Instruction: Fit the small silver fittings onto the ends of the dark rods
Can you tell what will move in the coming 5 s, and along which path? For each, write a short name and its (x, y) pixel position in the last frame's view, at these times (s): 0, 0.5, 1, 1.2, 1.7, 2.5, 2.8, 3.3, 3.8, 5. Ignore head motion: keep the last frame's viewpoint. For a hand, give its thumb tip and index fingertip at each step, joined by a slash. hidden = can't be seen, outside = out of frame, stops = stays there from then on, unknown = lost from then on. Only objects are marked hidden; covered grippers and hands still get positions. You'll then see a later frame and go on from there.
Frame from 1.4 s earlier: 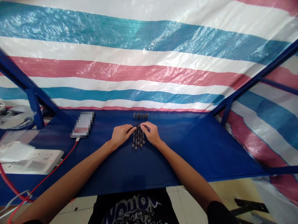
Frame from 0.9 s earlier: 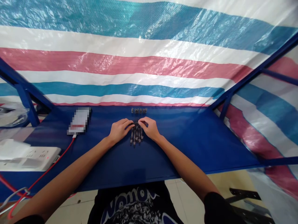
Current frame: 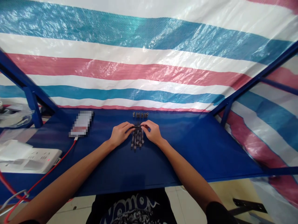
small silver cap fitting: (147, 114) (147, 114) (147, 114) (147, 114) (147, 114) (147, 114) (148, 114) (150, 115) (147, 121) (143, 123)
right hand: (142, 126)/(140, 126) (141, 126)/(140, 126) (140, 127)/(139, 128) (141, 126)/(139, 128) (141, 126)/(140, 127) (145, 121)/(143, 124) (149, 116)/(148, 110) (152, 115)/(149, 114) (147, 121)/(147, 121) (146, 122)/(144, 122)

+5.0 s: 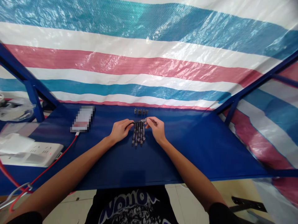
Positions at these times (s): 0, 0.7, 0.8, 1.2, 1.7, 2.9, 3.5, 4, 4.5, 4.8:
right hand: (148, 119)/(146, 120) (146, 120)/(146, 123) (146, 120)/(145, 123) (146, 121)/(146, 124) (148, 119)/(148, 124) (147, 120)/(147, 127) (146, 121)/(145, 127) (145, 122)/(146, 130) (144, 123)/(144, 130) (143, 124)/(143, 129)

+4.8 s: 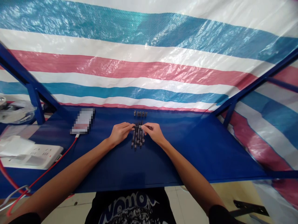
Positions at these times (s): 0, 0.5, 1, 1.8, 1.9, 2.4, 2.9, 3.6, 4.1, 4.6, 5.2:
dark pen-like rod: (136, 126) (139, 128) (137, 132) (133, 123) (132, 123) (132, 124) (133, 127) (134, 126) (134, 125) (135, 127) (137, 130)
left hand: (133, 128)/(136, 126) (137, 131)/(138, 128) (137, 133)/(140, 130) (132, 126)/(134, 123) (132, 126)/(134, 123) (131, 127)/(134, 124) (132, 128)/(135, 124) (132, 128)/(135, 125) (133, 127)/(133, 124) (133, 129)/(134, 126) (135, 130)/(137, 130)
right hand: (142, 126)/(142, 131) (156, 118)/(155, 108) (145, 124)/(145, 112) (146, 122)/(145, 124) (146, 122)/(145, 124) (146, 124)/(145, 126) (146, 125)/(145, 126) (146, 125)/(145, 126) (144, 126)/(142, 125) (142, 128)/(141, 127) (143, 131)/(142, 131)

